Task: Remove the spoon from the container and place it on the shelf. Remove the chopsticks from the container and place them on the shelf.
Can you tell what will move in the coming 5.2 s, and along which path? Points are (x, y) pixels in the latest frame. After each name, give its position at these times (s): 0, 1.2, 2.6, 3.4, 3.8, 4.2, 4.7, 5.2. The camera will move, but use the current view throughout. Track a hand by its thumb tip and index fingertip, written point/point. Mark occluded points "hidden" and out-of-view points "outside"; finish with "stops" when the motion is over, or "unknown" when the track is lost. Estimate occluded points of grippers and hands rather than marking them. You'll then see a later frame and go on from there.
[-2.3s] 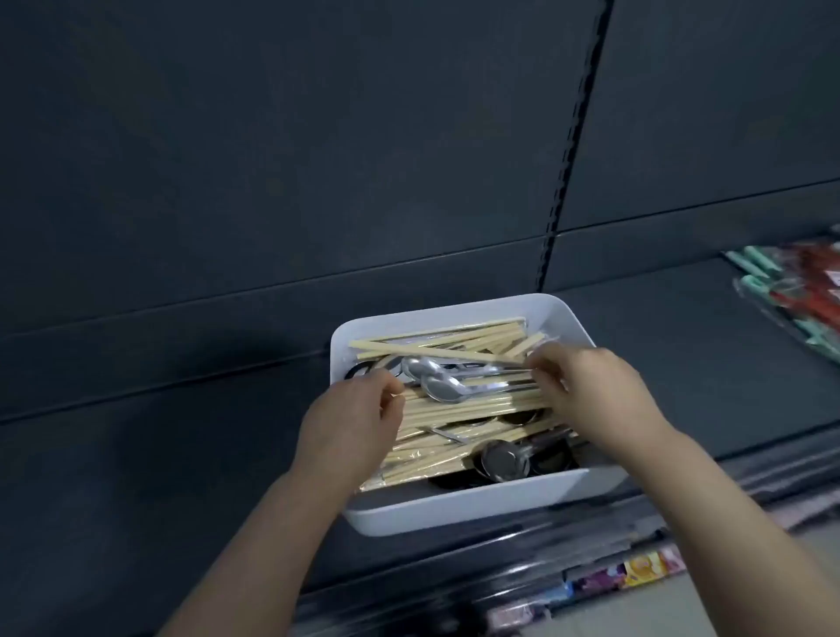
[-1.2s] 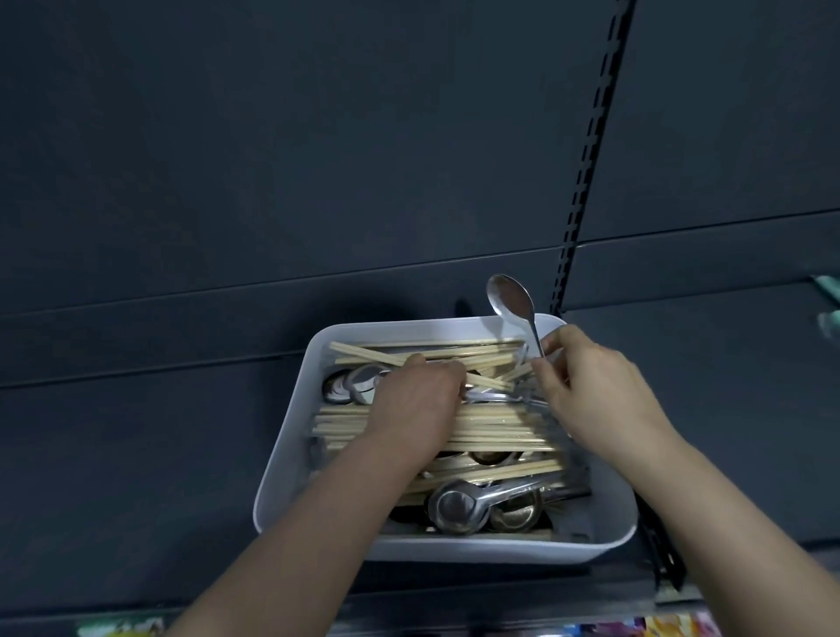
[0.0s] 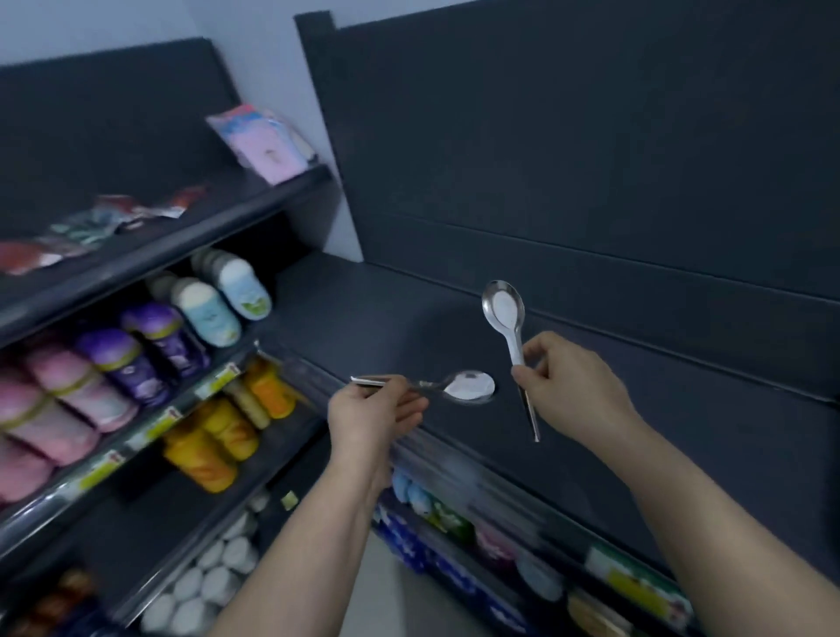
steel soup spoon: (516, 352) (398, 326) stops
long-handled steel spoon: (430, 385) (348, 297) hidden hidden hidden hidden hidden hidden
left hand: (399, 377)/(405, 381) (351, 318)/(342, 316) outside outside outside outside outside outside
right hand: (516, 361)/(518, 357) (408, 323)/(418, 321) outside outside outside outside outside outside

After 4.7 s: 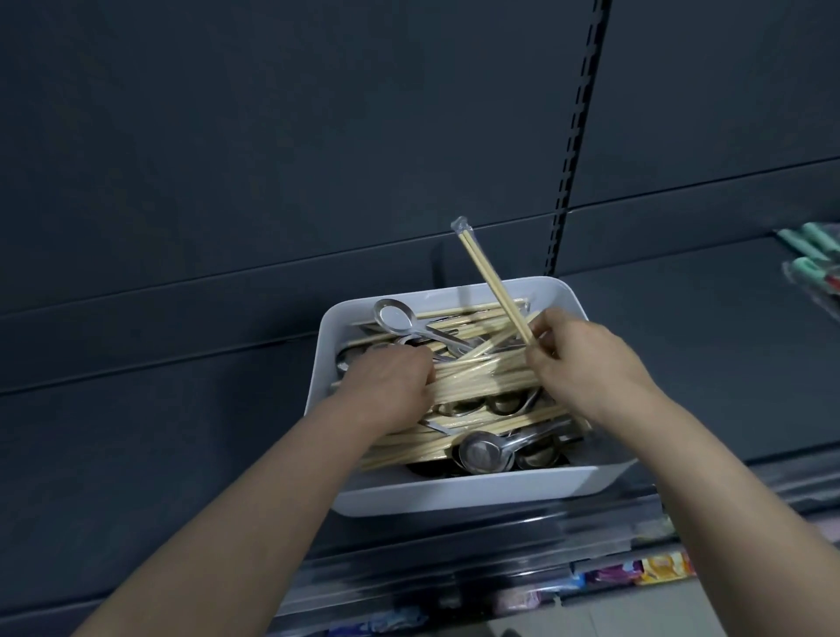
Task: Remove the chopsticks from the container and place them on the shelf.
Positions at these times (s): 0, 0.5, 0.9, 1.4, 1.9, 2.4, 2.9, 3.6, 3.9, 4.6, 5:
wrapped pair of chopsticks: (453, 364) (382, 341) (341, 310) (172, 457) (161, 472) (165, 462) (165, 462) (165, 462) (165, 462) (165, 462) hidden
two wrapped pairs of chopsticks: (522, 328) (475, 368) (464, 322) (247, 407) (191, 455) stops
bunch of wrapped chopsticks: hidden hidden hidden hidden hidden hidden hidden (390, 327) (429, 356) (369, 302) (148, 431)
bunch of wrapped chopsticks: hidden hidden hidden hidden hidden hidden hidden (471, 364) (542, 331) (487, 265) (281, 384)
left hand: (429, 380)/(428, 378) (381, 345)/(379, 351) (339, 328)/(339, 322) (176, 436)/(165, 432) (133, 453)/(145, 434) (305, 387)/(317, 379) (432, 364)/(435, 364) (391, 320)/(390, 321) (435, 357)/(431, 367) (380, 291)/(377, 302) (179, 401)/(183, 406)
right hand: (530, 336)/(528, 330) (483, 372)/(484, 366) (455, 321)/(463, 329) (233, 405)/(245, 411) (190, 452)/(195, 455) (411, 413)/(398, 407) (537, 383)/(516, 379) (497, 359)/(487, 350) (560, 337)/(567, 337) (477, 288)/(490, 280) (248, 396)/(265, 374)

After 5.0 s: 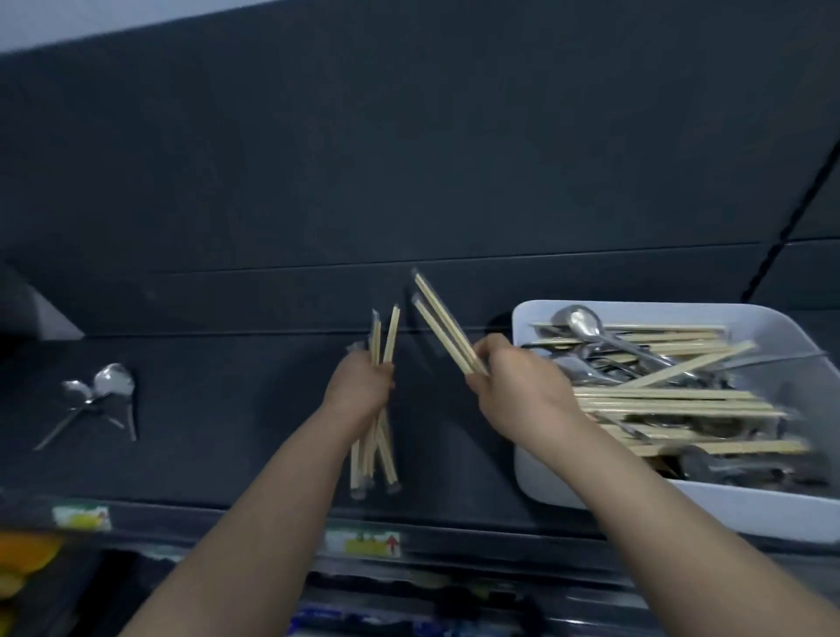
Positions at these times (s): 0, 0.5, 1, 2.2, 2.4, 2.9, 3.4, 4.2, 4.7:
bunch of wrapped chopsticks: (375, 381) (337, 419) (327, 400) hidden hidden hidden hidden hidden hidden
bunch of wrapped chopsticks: (472, 365) (386, 420) (376, 398) (376, 398) (376, 398) (376, 398) (376, 398) hidden hidden
bunch of wrapped chopsticks: hidden hidden hidden (646, 347) (652, 361) (631, 256) (577, 299) (337, 410) (340, 401)
bunch of wrapped chopsticks: hidden hidden hidden hidden (672, 409) (659, 390) (672, 356) (391, 424) (387, 404)
left hand: (388, 362)/(384, 368) (348, 427)/(339, 387) (458, 352)/(468, 346) (632, 348)/(624, 352) (637, 373)/(622, 372) (612, 266)/(598, 275) (567, 297)/(566, 318) (346, 412)/(348, 399) (465, 352)/(476, 344)
right hand: (468, 366)/(479, 351) (383, 432)/(387, 433) (524, 384)/(518, 376) (692, 402)/(679, 388) (758, 400)/(727, 388) (720, 393)/(688, 371) (696, 364)/(697, 371) (389, 417)/(399, 435) (530, 391)/(518, 382)

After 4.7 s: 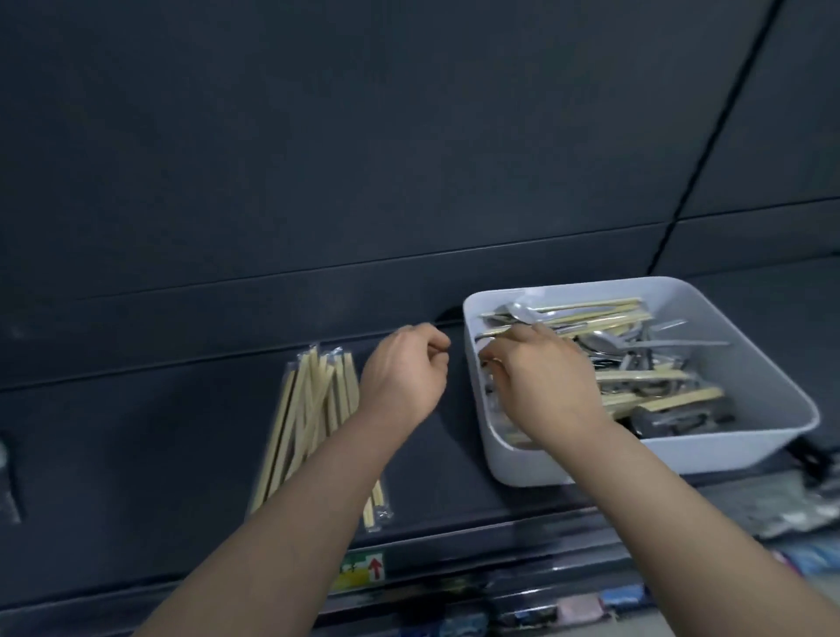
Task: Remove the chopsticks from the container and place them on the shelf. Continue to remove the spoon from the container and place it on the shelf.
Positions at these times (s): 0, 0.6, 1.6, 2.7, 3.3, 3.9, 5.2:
wrapped pair of chopsticks: hidden hidden (685, 338) (398, 391) hidden hidden hidden
wrapped pair of chopsticks: hidden hidden (587, 313) (342, 409) hidden hidden hidden
steel soup spoon: (637, 343) (637, 343) (637, 343) (637, 343) (637, 343) (631, 355) (610, 275)
left hand: (437, 349)/(446, 340) (546, 336)/(552, 329) (593, 320)/(597, 304) (344, 366)/(325, 354) (430, 336)/(441, 328) (583, 338)/(587, 340) (581, 277)/(572, 290)
right hand: (505, 378)/(493, 372) (639, 369)/(616, 365) (702, 342)/(697, 335) (404, 392)/(399, 373) (479, 369)/(470, 368) (684, 360)/(673, 345) (642, 287)/(637, 283)

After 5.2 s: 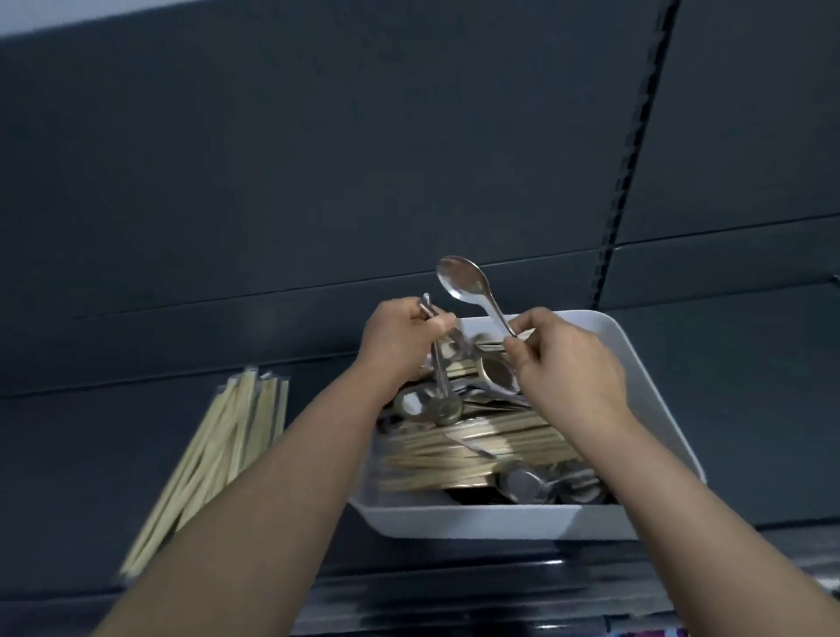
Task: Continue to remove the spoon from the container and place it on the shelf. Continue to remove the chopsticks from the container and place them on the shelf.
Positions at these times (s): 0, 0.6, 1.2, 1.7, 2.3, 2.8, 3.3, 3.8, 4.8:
steel soup spoon: (496, 313) (57, 441) outside outside hidden hidden hidden hidden hidden
pair of steel spoons: (440, 365) (36, 457) outside outside hidden hidden hidden hidden hidden
pair of steel soup spoons: hidden hidden hidden hidden hidden hidden hidden (481, 399) (558, 344)
left hand: (457, 316)/(450, 331) outside outside outside outside (114, 530)/(125, 541) (367, 457)/(381, 462) (438, 370)/(448, 377) (471, 370)/(479, 371)
right hand: (510, 331)/(510, 326) (112, 446)/(117, 446) outside outside outside (180, 573)/(193, 554) (473, 542)/(467, 511) (537, 416)/(525, 396) (588, 358)/(570, 352)

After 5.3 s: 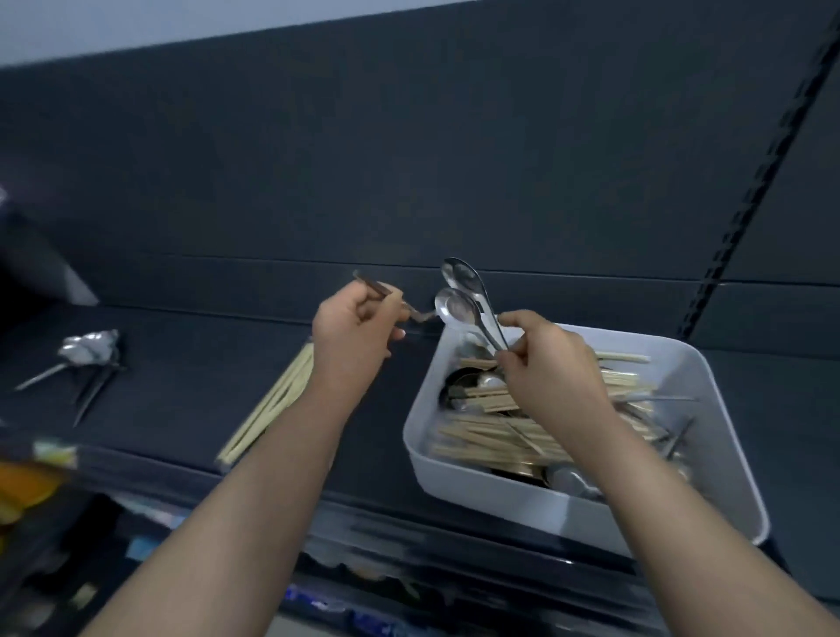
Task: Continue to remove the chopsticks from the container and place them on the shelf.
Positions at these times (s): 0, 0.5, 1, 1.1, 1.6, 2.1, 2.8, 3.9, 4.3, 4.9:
pair of steel soup spoons: (483, 323) (146, 383) (103, 367) (111, 356) (71, 367) (60, 354) hidden hidden hidden hidden
small steel spoon: (400, 302) (72, 408) (32, 382) (43, 367) (61, 369) hidden hidden hidden hidden hidden
bunch of wrapped chopsticks: hidden hidden hidden hidden hidden hidden hidden (552, 386) (535, 337) (416, 281)
bunch of wrapped chopsticks: hidden hidden hidden hidden hidden hidden hidden hidden (549, 434) (518, 289)
left hand: (395, 294)/(400, 304) (61, 402)/(79, 411) (17, 387)/(41, 382) (25, 375)/(47, 370) (55, 378)/(72, 368) (82, 369)/(104, 369) (344, 418)/(361, 422) (546, 389)/(531, 393) (531, 342)/(529, 354) (421, 272)/(419, 294)
right hand: (505, 346)/(496, 315) (184, 396)/(180, 365) (136, 380)/(137, 359) (141, 369)/(143, 350) (94, 368)/(102, 373) (131, 388)/(137, 392) (447, 491)/(451, 467) (639, 430)/(624, 421) (573, 432)/(568, 426) (515, 300)/(521, 311)

